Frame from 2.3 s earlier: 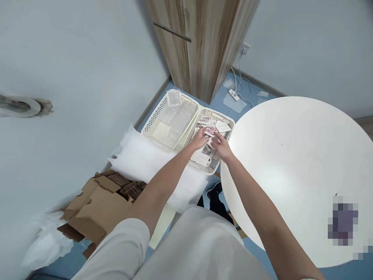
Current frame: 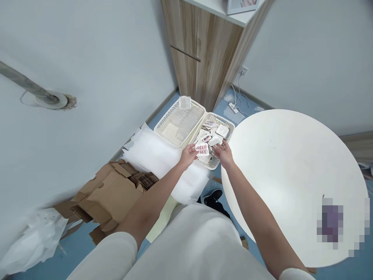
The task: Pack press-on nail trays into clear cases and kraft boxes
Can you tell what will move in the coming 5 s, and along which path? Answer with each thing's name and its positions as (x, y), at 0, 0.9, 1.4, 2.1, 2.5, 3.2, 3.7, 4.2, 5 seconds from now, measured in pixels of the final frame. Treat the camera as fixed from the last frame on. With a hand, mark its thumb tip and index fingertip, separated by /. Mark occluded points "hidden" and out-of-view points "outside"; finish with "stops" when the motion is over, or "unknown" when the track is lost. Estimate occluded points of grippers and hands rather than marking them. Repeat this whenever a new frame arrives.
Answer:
pink press-on nail tray: (202, 149) (250, 192) (278, 215) (284, 224) (283, 215) (274, 211) (253, 188) (234, 170) (235, 165)
left hand: (199, 152)/(197, 146) (245, 186)/(243, 179) (270, 207)/(268, 201) (279, 219)/(273, 216) (275, 212)/(269, 209) (265, 217)/(269, 198) (246, 195)/(250, 178) (228, 177)/(229, 165) (227, 176)/(229, 163)
right hand: (217, 147)/(223, 140) (260, 201)/(259, 199) (291, 229)/(287, 219) (297, 226)/(289, 217) (282, 230)/(291, 210) (277, 224)/(281, 203) (255, 199)/(259, 183) (236, 178)/(240, 166) (234, 175)/(241, 167)

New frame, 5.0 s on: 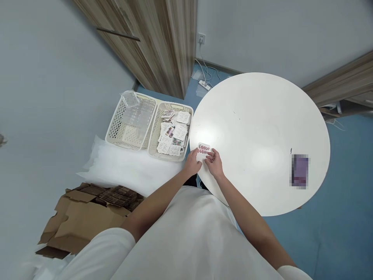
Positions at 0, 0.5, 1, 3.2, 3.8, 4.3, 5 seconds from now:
clear hinged plastic case: (130, 99) (130, 99) (130, 99) (127, 102) (136, 139) (192, 199) (270, 202)
left hand: (199, 162)/(199, 148) (198, 165)/(196, 151) (199, 184)/(193, 171) unknown
right hand: (206, 159)/(212, 149) (210, 163)/(214, 152) (214, 175)/(212, 167) (134, 112)/(135, 99) (143, 141)/(149, 132) (201, 200)/(202, 188) (281, 215)/(279, 190)

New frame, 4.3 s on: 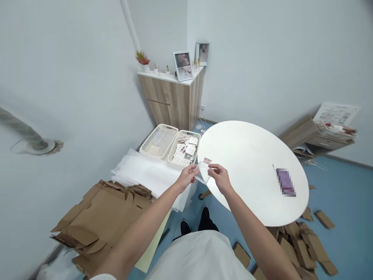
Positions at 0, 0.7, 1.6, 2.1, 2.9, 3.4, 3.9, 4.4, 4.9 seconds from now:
clear hinged plastic case: (203, 172) (256, 183) (259, 183) (258, 183) (258, 185) (255, 185) (249, 189) (245, 189) (245, 186)
left hand: (199, 170)/(199, 167) (252, 186)/(248, 183) (259, 193)/(254, 175) (258, 191)/(252, 175) (256, 190)/(251, 179) (253, 192)/(248, 185) (246, 194)/(242, 188) (243, 194)/(238, 187) (245, 193)/(244, 189)
right hand: (209, 169)/(209, 167) (267, 190)/(263, 177) (264, 195)/(262, 182) (264, 193)/(262, 181) (270, 191)/(265, 182) (268, 181)/(259, 178) (257, 198)/(255, 190) (253, 198)/(252, 190) (255, 195)/(252, 190)

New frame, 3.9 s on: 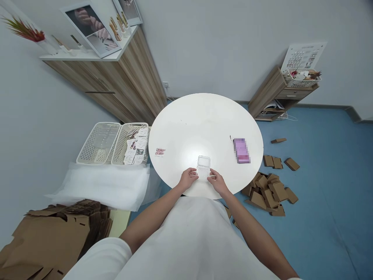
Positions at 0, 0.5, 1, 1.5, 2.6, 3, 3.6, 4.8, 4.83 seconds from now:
pink press-on nail tray: (160, 152) (160, 152) (160, 152) (160, 152) (163, 152) (164, 153) (179, 159) (204, 169) (203, 169)
left hand: (199, 177)/(196, 171) (199, 176)/(196, 169) (200, 174)/(201, 170) (187, 173)/(187, 167) (159, 158)/(161, 147) (158, 157)/(161, 149) (176, 164)/(176, 151) (199, 176)/(202, 165) (199, 176)/(202, 165)
right hand: (208, 178)/(209, 169) (208, 177)/(210, 168) (209, 175)/(209, 168) (208, 171)/(209, 164) (166, 157)/(167, 148) (166, 157)/(167, 149) (181, 165)/(184, 152) (206, 176)/(208, 164) (206, 176)/(208, 164)

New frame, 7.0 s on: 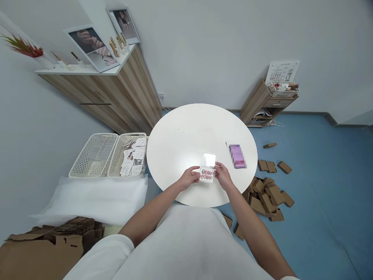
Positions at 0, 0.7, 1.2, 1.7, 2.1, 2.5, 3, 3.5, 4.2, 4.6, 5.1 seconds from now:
pink press-on nail tray: (207, 175) (205, 172) (205, 172) (208, 172) (197, 174) (178, 171) (158, 160) (156, 155) stops
clear hinged plastic case: (207, 171) (205, 172) (205, 171) (208, 172) (197, 174) (178, 170) (157, 160) (156, 155) stops
left hand: (201, 175)/(200, 168) (200, 170)/(200, 168) (200, 175)/(198, 171) (204, 177)/(200, 172) (195, 181)/(191, 174) (175, 178)/(172, 171) (157, 166)/(153, 160) (158, 161)/(152, 156) (158, 164)/(151, 155) (156, 174)/(149, 167) (151, 196)/(149, 190)
right hand: (215, 165)/(214, 163) (213, 168)/(211, 165) (210, 175)/(212, 170) (213, 176)/(215, 170) (204, 177)/(205, 169) (182, 175)/(185, 166) (161, 164)/(165, 155) (159, 159)/(163, 152) (159, 161)/(164, 152) (165, 169)/(168, 162) (162, 184)/(163, 180)

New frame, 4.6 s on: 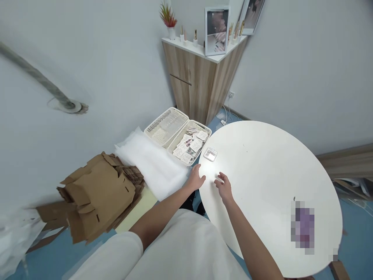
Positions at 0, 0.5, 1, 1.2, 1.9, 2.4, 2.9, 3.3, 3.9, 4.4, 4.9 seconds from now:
white foam wrapping sheet: (153, 163) (153, 163) (153, 163) (153, 163) (153, 164) (155, 171) (189, 177) (227, 194) (247, 206) (247, 202) (247, 202)
left hand: (205, 177)/(201, 165) (194, 196)/(193, 188) (168, 191)/(163, 180) (164, 191)/(159, 180) (157, 175)/(159, 178) (148, 175)/(154, 172) (181, 183)/(180, 175) (212, 196)/(211, 182) (230, 201)/(229, 189) (231, 208)/(236, 198) (214, 173)/(211, 160)
right hand: (217, 180)/(220, 173) (210, 195)/(209, 189) (172, 184)/(174, 175) (168, 179)/(170, 170) (156, 183)/(157, 181) (156, 169)/(160, 164) (202, 184)/(207, 178) (243, 215)/(242, 211) (253, 226)/(257, 216) (251, 223)/(254, 213) (230, 186)/(232, 178)

